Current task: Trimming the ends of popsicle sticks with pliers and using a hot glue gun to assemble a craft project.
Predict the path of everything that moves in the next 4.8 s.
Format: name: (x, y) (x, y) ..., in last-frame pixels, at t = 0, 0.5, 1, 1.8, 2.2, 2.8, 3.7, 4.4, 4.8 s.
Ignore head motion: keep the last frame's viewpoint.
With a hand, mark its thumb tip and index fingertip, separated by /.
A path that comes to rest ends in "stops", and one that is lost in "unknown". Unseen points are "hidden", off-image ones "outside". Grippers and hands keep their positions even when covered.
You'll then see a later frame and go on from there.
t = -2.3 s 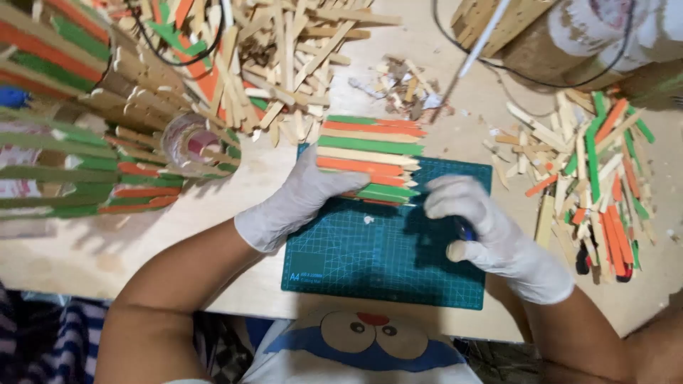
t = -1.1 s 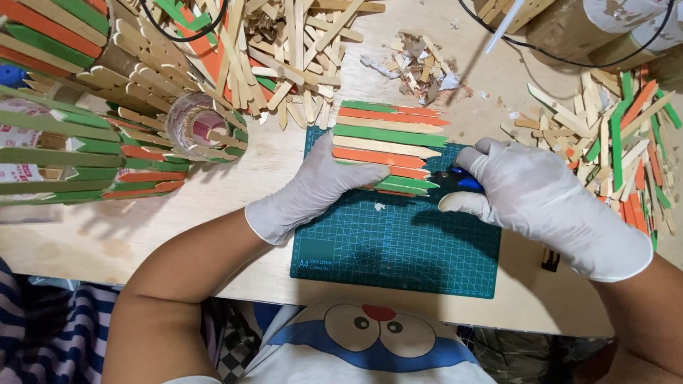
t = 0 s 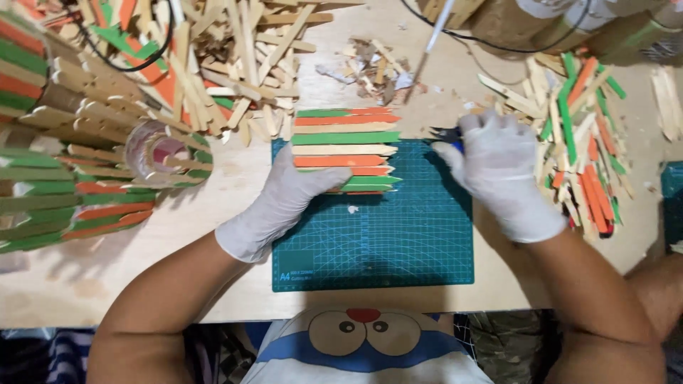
orange, green and plain popsicle stick cylinder: (345, 150) (345, 153) (338, 168) (349, 181) (356, 191) (355, 190) (358, 193) stops
beige metal utility knife: hidden (524, 201) (475, 194) (418, 192) (422, 202) (417, 193) (408, 194) (411, 198) (412, 200)
left hand: (349, 172)/(354, 125) (347, 173)/(356, 130) (337, 184)/(356, 143) (335, 191)/(347, 159) (351, 193)/(351, 165) (351, 190)/(351, 166) (351, 193)/(350, 170) (356, 197)/(354, 171) (358, 200)/(356, 174)
right hand: (433, 147)/(472, 133) (510, 187)/(526, 173) (484, 206)/(457, 172) (441, 207)/(409, 186) (437, 207)/(423, 200) (423, 200)/(415, 192) (414, 201)/(399, 188) (425, 204)/(405, 188) (414, 202)/(407, 193)

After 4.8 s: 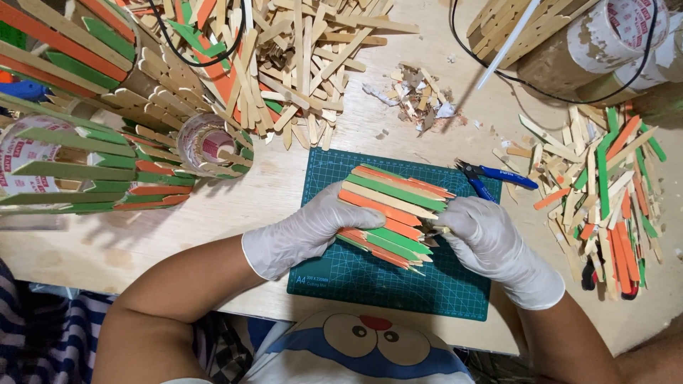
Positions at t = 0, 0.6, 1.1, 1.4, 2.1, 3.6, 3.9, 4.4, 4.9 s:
orange, green and plain popsicle stick cylinder: (393, 214) (394, 216) (393, 213) (382, 199) (382, 192) (386, 196) (387, 200) stops
beige metal utility knife: (440, 228) (438, 232) (443, 231) (502, 209) (437, 216) (437, 226) stops
left hand: (391, 220)/(390, 194) (392, 222)/(390, 196) (393, 225)/(392, 194) (402, 219)/(400, 178) (391, 205)/(381, 172) (388, 217)/(379, 180) (389, 222)/(382, 183) (387, 226)/(381, 187) (391, 232)/(384, 191)
right hand: (441, 230)/(435, 221) (435, 232)/(435, 224) (448, 233)/(434, 225) (498, 209)/(478, 205) (448, 222)/(426, 202) (440, 231)/(426, 206) (441, 234)/(427, 212) (433, 232)/(428, 218) (429, 234)/(431, 224)

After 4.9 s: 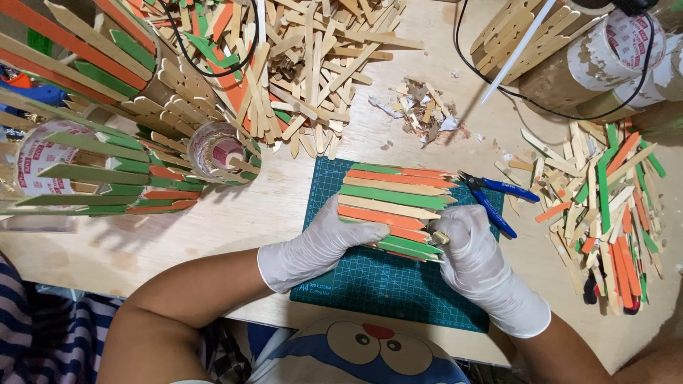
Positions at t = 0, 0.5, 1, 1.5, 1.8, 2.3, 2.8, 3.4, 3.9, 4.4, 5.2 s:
orange, green and plain popsicle stick cylinder: (395, 210) (391, 208) (386, 201) (384, 189) (386, 190) (387, 191) (389, 199) (392, 204) (393, 204) (390, 200) (400, 211)
beige metal utility knife: (439, 236) (436, 230) (472, 226) (449, 227) (448, 228) (446, 230) (440, 231) (440, 236) (441, 235) (433, 233) (435, 245)
left hand: (396, 239)/(389, 199) (398, 226)/(389, 192) (383, 221)/(405, 170) (382, 211)/(385, 170) (385, 214)/(389, 173) (387, 216)/(388, 176) (396, 223)/(392, 182) (393, 221)/(393, 185) (396, 222)/(393, 188) (387, 221)/(385, 185) (386, 240)/(391, 195)
right hand: (433, 242)/(435, 233) (431, 236)/(433, 233) (467, 225)/(454, 225) (457, 241)/(429, 210) (454, 238)/(423, 210) (455, 240)/(420, 216) (447, 244)/(416, 224) (451, 244)/(419, 224) (446, 245)/(418, 227) (435, 239)/(416, 220) (438, 248)/(427, 236)

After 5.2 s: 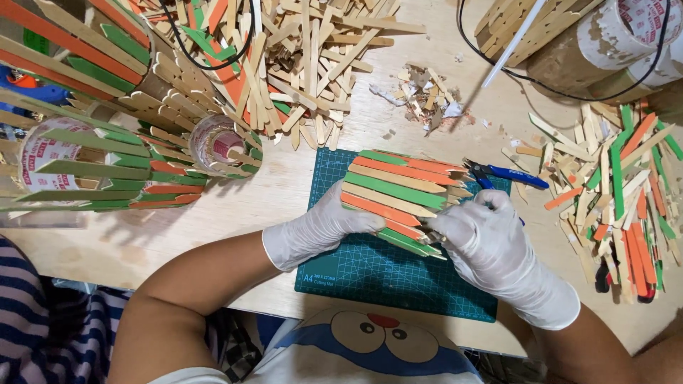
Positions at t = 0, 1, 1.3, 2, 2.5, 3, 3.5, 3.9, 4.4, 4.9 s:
orange, green and plain popsicle stick cylinder: (401, 202) (398, 197) (397, 202) (392, 194) (394, 195) (394, 197) (393, 193) stops
beige metal utility knife: (438, 236) (438, 227) (444, 225) (442, 206) (440, 209) (441, 212) (435, 218) (432, 224) (435, 223) (439, 222)
left hand: (387, 231)/(392, 186) (395, 219)/(394, 184) (401, 219)/(400, 180) (390, 203)/(393, 168) (386, 207)/(389, 172) (395, 213)/(400, 178) (387, 222)/(386, 179) (385, 226)/(385, 184) (377, 218)/(394, 168) (386, 211)/(411, 167)
right hand: (440, 239)/(429, 226) (443, 211)/(431, 209) (441, 233)/(431, 215) (443, 203)/(437, 191) (442, 204)/(436, 193) (445, 211)/(436, 202) (451, 224)/(439, 211) (446, 230)/(433, 213) (448, 230)/(425, 209) (446, 233)/(425, 207)

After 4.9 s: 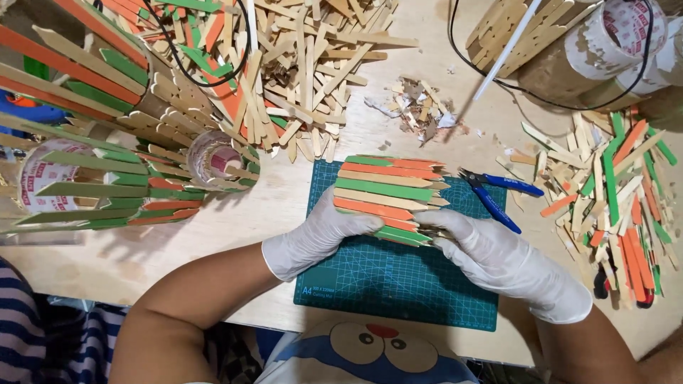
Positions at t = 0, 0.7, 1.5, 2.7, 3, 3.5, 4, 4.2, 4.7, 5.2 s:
orange, green and plain popsicle stick cylinder: (390, 199) (389, 198) (387, 200) (391, 208) (391, 209) (395, 217) stops
left hand: (382, 223)/(406, 178) (393, 223)/(391, 184) (375, 224)/(387, 183) (389, 230)/(387, 196) (393, 230)/(389, 196) (393, 232)/(391, 199) (399, 241)/(397, 204) (379, 231)/(393, 192) (381, 231)/(391, 193) (383, 234)/(398, 196)
right hand: (443, 243)/(421, 217) (442, 240)/(418, 217) (447, 250)/(420, 224) (435, 237)/(423, 225) (431, 236)/(425, 226) (443, 233)/(440, 235) (444, 234)/(444, 244) (454, 243)/(436, 225) (434, 240)/(425, 224) (448, 246)/(426, 224)

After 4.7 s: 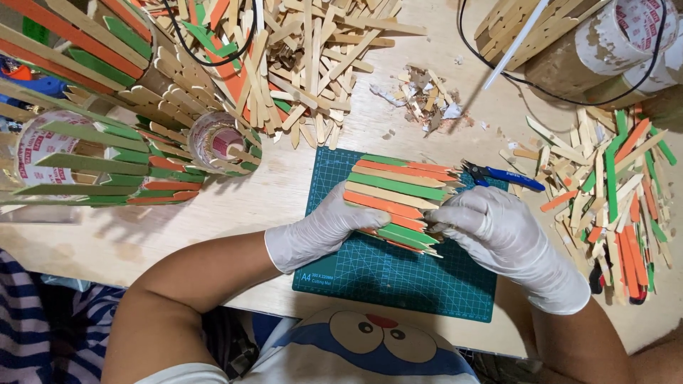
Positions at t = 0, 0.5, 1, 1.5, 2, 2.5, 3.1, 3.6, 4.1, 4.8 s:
orange, green and plain popsicle stick cylinder: (399, 204) (402, 205) (397, 199) (395, 194) (395, 192) (391, 190) (401, 209) stops
left hand: (386, 219)/(395, 182) (388, 221)/(403, 185) (385, 219)/(396, 180) (388, 221)/(398, 178) (387, 216)/(403, 169) (382, 211)/(392, 170) (394, 223)/(396, 190) (400, 226)/(400, 184) (399, 231)/(403, 194) (399, 227)/(399, 191)
right hand: (438, 230)/(431, 213) (452, 235)/(431, 213) (455, 239)/(430, 214) (453, 243)/(429, 219) (448, 232)/(430, 210) (517, 214)/(502, 203) (446, 242)/(428, 226) (444, 248)/(426, 223) (441, 251)/(427, 234) (430, 241)/(432, 229)

